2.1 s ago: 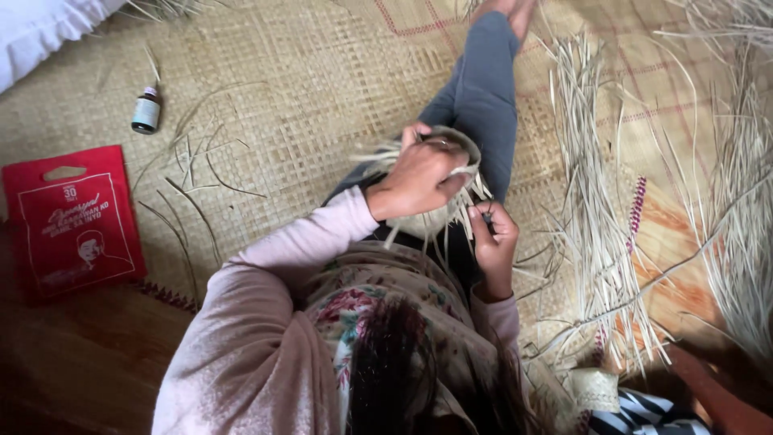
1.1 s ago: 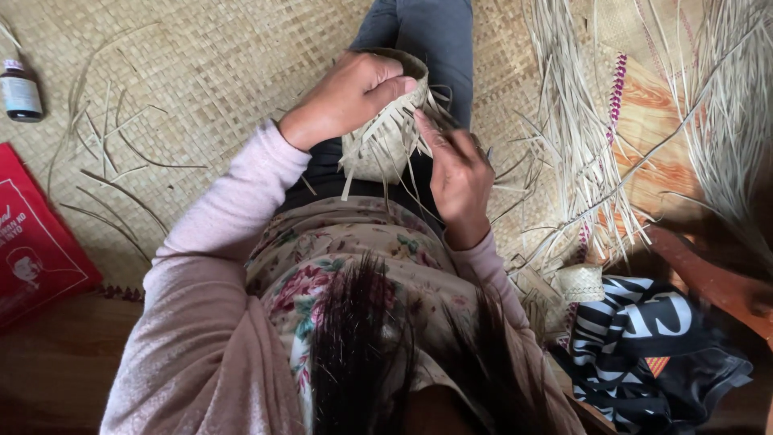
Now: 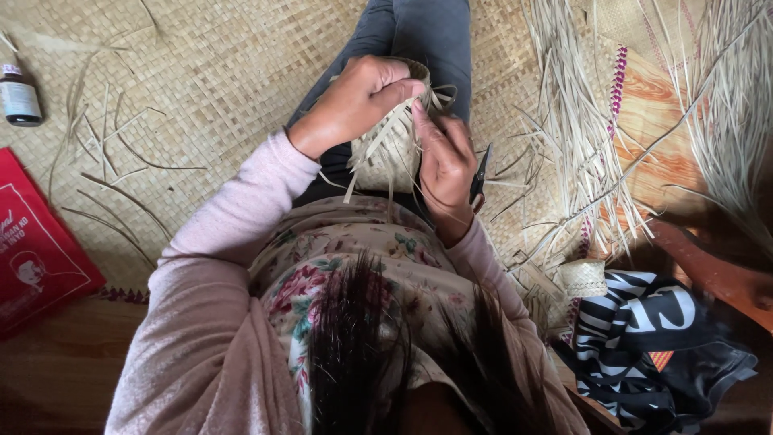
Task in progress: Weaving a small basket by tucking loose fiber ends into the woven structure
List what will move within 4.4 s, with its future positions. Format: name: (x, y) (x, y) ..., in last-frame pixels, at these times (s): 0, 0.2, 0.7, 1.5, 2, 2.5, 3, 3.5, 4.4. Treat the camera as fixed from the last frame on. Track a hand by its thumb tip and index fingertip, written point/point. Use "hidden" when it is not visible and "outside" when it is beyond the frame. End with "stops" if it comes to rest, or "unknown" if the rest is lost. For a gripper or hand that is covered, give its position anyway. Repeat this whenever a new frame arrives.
unfinished woven basket with loose fiber ends: (391, 130) (391, 126) (394, 134) (402, 109) (397, 115) (395, 116) (394, 115) (393, 115) (401, 115)
left hand: (415, 87)/(390, 106) (402, 66)/(404, 68) (417, 120)/(410, 122) (389, 91)/(404, 87) (392, 112)/(392, 106) (386, 110)/(384, 113) (395, 110)/(390, 114) (398, 110)/(392, 112) (397, 110)/(392, 107)
right hand: (416, 129)/(414, 106) (423, 131)/(416, 103) (429, 131)/(418, 108) (432, 130)/(421, 101) (428, 133)/(417, 113) (422, 138)/(415, 116) (426, 137)/(415, 117) (425, 136)/(415, 116) (433, 138)/(422, 115)

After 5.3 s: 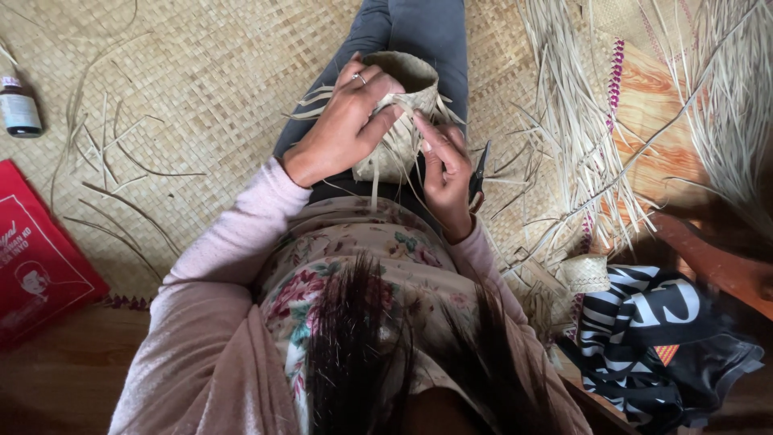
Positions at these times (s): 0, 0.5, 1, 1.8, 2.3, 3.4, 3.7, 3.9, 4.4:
unfinished woven basket with loose fiber ends: (396, 118) (396, 120) (392, 120) (429, 120) (414, 125) (404, 116) (375, 46) (361, 5) (404, 24)
small finished woven basket: (586, 274) (586, 274) (586, 274) (586, 274) (571, 287) (564, 79) (608, 82) (582, 132) (572, 202)
small dark metal weaving tool: hidden hidden hidden hidden hidden (569, 189) (600, 181) (580, 197) (576, 233)
left hand: (394, 112)/(400, 98) (384, 114)/(383, 112) (404, 128)/(395, 118) (417, 120)/(410, 115) (400, 119)/(398, 114) (389, 90)/(386, 103) (306, 1)/outside outside (327, 24)/(329, 19)
right hand: (425, 148)/(413, 118) (435, 161)/(420, 126) (443, 171)/(427, 142) (538, 190)/(536, 186) (584, 303)/(575, 300) (541, 152)/(546, 164) (593, 144)/(592, 138) (570, 173)/(572, 167) (570, 218)/(571, 219)

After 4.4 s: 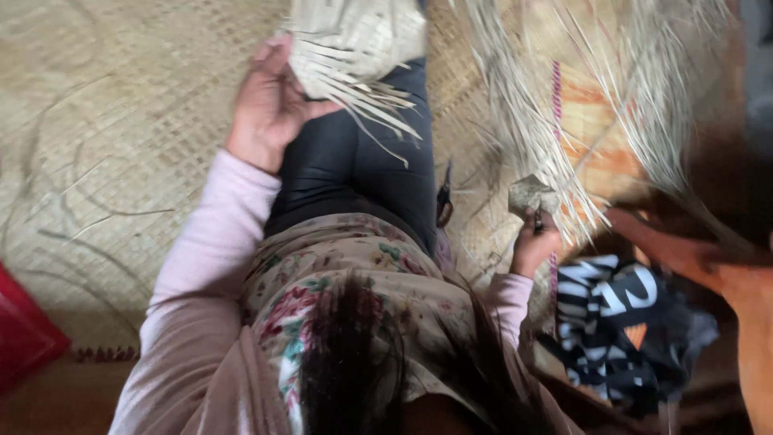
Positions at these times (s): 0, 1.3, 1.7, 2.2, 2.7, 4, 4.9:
unfinished woven basket with loose fiber ends: (356, 42) (379, 142) (377, 137) (376, 136) (374, 137) (370, 132) (379, 131)
small finished woven basket: (531, 197) (483, 225) stops
small dark metal weaving tool: (537, 225) (432, 171) (426, 165) hidden hidden (383, 133) hidden
left hand: (284, 45)/(285, 40) (381, 137)/(380, 132) (366, 132)/(367, 130) (366, 121)/(361, 127) (367, 123)/(358, 132) (350, 120)/(352, 117) (390, 160)/(391, 146)
right hand: (530, 211)/(531, 212) (408, 160)/(402, 161) (401, 156)/(400, 160) (405, 166)/(383, 139) (411, 167)/(389, 131) (397, 155)/(387, 131) (397, 153)/(393, 149)

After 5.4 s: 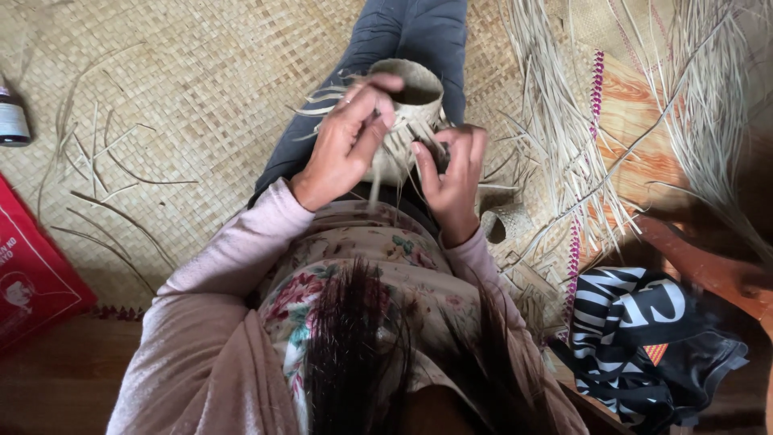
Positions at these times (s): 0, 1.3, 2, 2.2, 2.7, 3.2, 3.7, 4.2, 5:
unfinished woven basket with loose fiber ends: (401, 121) (383, 121) (384, 122) (383, 120) (384, 121) (384, 121) (387, 122) (393, 126) (393, 126)
small dark metal weaving tool: hidden (397, 131) (397, 130) (398, 130) (400, 129) (401, 130) (407, 134) (409, 142) (410, 142)
left hand: (386, 121)/(388, 124) (370, 128)/(369, 127) (364, 130)/(362, 131) (367, 126)/(368, 128) (363, 125)/(371, 123) (374, 125)/(379, 122) (379, 109)/(380, 111) (386, 135)/(393, 118) (379, 132)/(393, 117)
right hand: (417, 143)/(436, 137) (407, 143)/(404, 143) (406, 143)/(406, 141) stops

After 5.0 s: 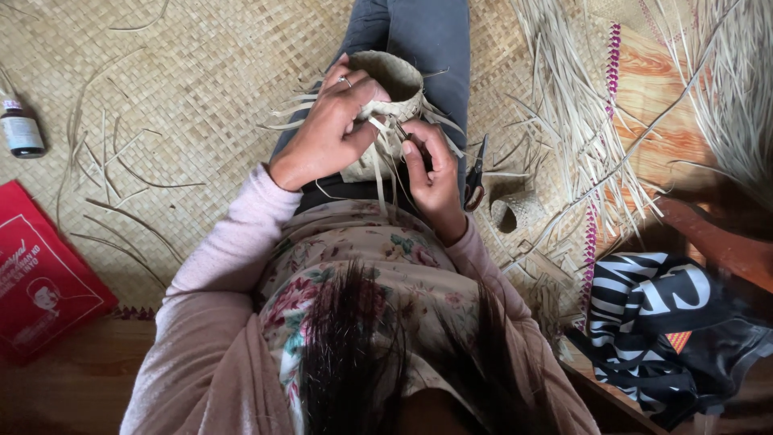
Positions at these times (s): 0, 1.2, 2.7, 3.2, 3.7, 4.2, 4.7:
unfinished woven basket with loose fiber ends: (384, 116) (369, 114) (371, 119) (369, 117) (368, 116) (370, 116) (379, 119)
small dark metal weaving tool: (402, 132) hidden (425, 141) (431, 146) (444, 152) (439, 150) (446, 158)
left hand: (370, 123)/(382, 107) (365, 108)/(366, 105) (370, 137)/(365, 109) (379, 106)/(356, 112) (375, 117)/(357, 122) (357, 109)/(345, 119) (380, 121)/(372, 123)
right hand: (406, 147)/(401, 128) (436, 145)/(450, 168) (392, 133)/(394, 132) (406, 138)/(401, 138) (418, 144)/(413, 142) (415, 142)/(410, 143) (408, 152)/(415, 152)

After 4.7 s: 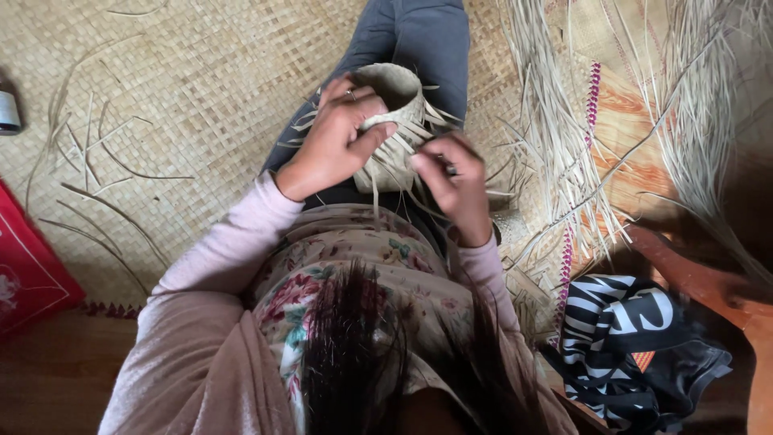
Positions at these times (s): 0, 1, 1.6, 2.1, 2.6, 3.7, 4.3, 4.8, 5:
unfinished woven basket with loose fiber ends: (388, 126) (375, 124) (374, 126) (377, 119) (369, 124) stops
small dark metal weaving tool: (448, 168) hidden hidden hidden hidden (395, 119) stops
left hand: (389, 128)/(381, 129) (377, 116)/(382, 113) (380, 124)/(387, 122) (374, 124)/(388, 106) (382, 117)/(376, 111) (373, 117)/(376, 115) stops
right hand: (412, 159)/(419, 160) (415, 151)/(397, 129) (396, 145)/(389, 131) (408, 136)/(400, 117) (405, 135)/(394, 127) stops

